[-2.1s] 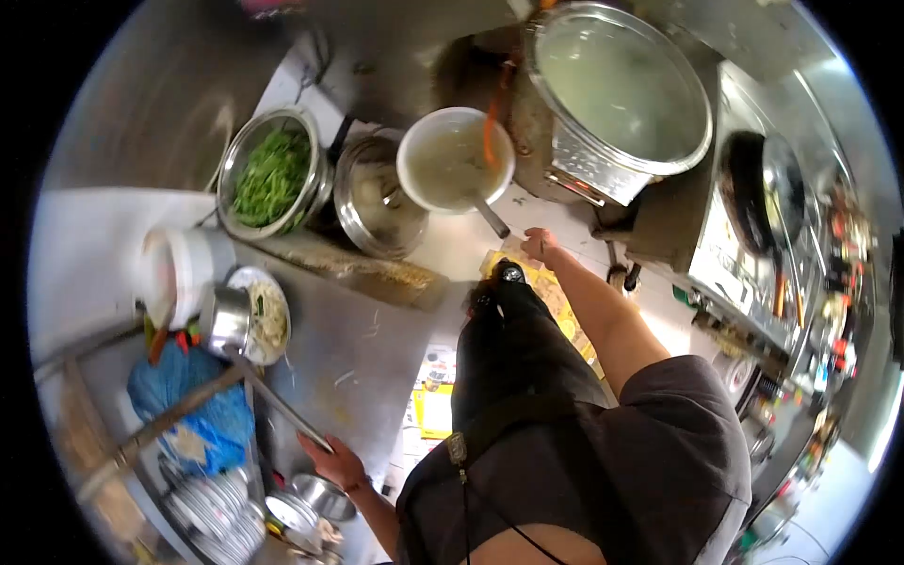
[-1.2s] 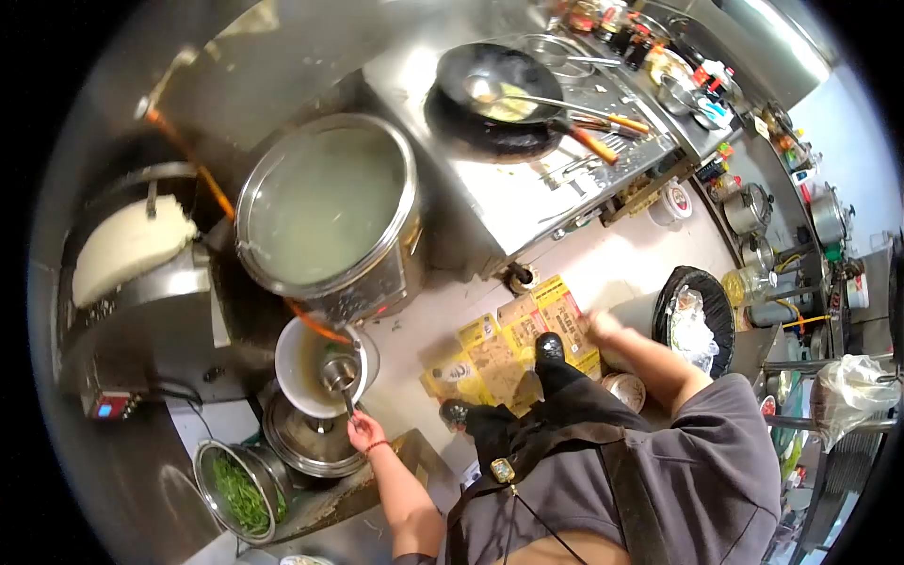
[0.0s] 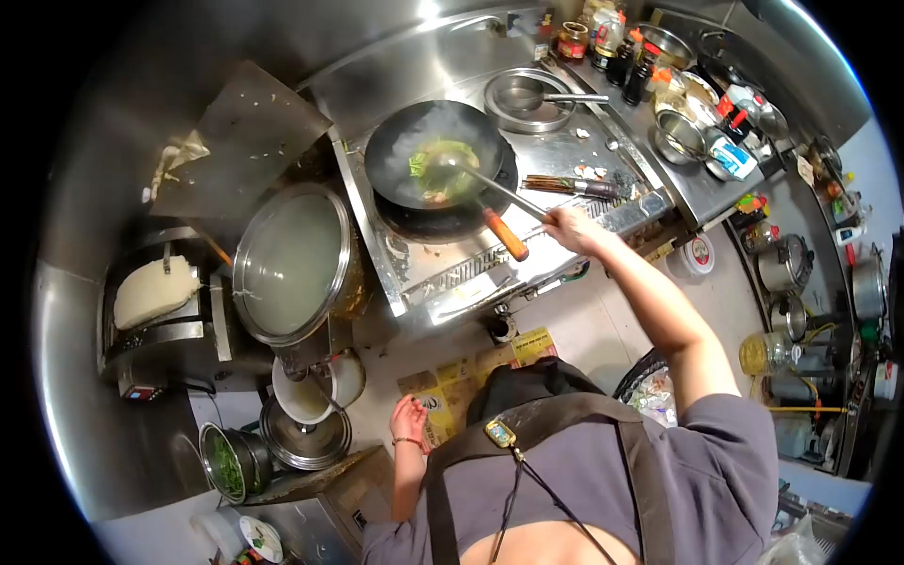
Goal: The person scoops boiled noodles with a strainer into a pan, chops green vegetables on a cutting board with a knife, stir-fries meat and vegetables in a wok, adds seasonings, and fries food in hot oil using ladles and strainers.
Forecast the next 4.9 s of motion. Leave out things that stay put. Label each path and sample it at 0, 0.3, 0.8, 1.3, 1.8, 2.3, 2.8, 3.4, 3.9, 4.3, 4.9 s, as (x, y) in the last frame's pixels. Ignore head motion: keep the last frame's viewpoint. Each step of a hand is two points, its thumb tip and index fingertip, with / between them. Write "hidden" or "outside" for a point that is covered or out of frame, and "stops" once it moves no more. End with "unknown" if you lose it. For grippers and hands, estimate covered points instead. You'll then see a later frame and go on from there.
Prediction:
large perforated strainer with dark handle: hidden hidden hidden (764, 114) (764, 114) (764, 114) (766, 115) (772, 79) (720, 68) (740, 79) (752, 66)
long all-steel ladle: hidden hidden hidden hidden (835, 181) (835, 181) (836, 171) (851, 168) (787, 108) (769, 102) (773, 96)
left hand: (407, 403)/(408, 398) (430, 397)/(430, 392) (583, 302)/(579, 294) (759, 205)/(758, 211) (793, 211)/(793, 210) (795, 180)/(790, 179) (788, 145)/(789, 147) (797, 133)/(793, 126) (755, 121)/(750, 114) (773, 119)/(771, 118) (781, 108)/(780, 105)
right hand: (545, 234)/(543, 231) (554, 227)/(552, 220) (609, 208)/(602, 189) (782, 212)/(781, 223) (814, 222)/(814, 215) (831, 188)/(830, 183) (847, 182)/(840, 174) (845, 179)/(846, 177) (807, 143)/(804, 138) (788, 129)/(788, 130) (785, 113)/(786, 115)

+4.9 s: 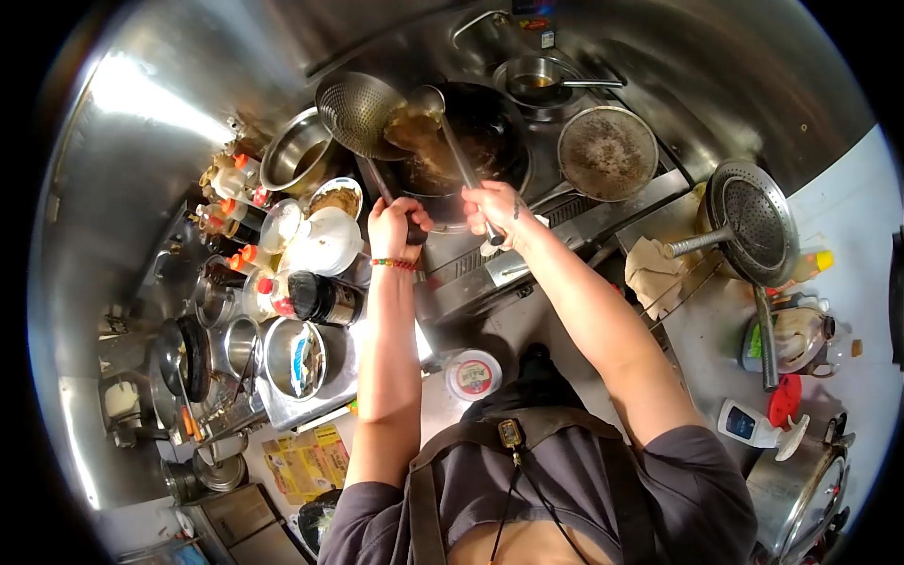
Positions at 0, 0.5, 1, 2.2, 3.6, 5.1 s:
large perforated strainer with dark handle: (362, 119) (427, 82) (445, 100) (411, 76) (757, 245) hidden
long all-steel ladle: (455, 148) (512, 127) (515, 122) (473, 140) (756, 271) hidden
golden fried food pieces: (418, 134) (468, 123) (458, 152) (458, 152) (458, 152) hidden
left hand: (413, 204)/(406, 200) (487, 162)/(479, 158) (503, 185)/(496, 177) (428, 220)/(408, 190) (621, 315)/(654, 333) (269, 537)/(271, 530)
right hand: (464, 194)/(470, 198) (521, 160)/(529, 165) (538, 174)/(540, 170) (502, 218)/(507, 213) (758, 342)/(730, 313) (202, 485)/(195, 479)

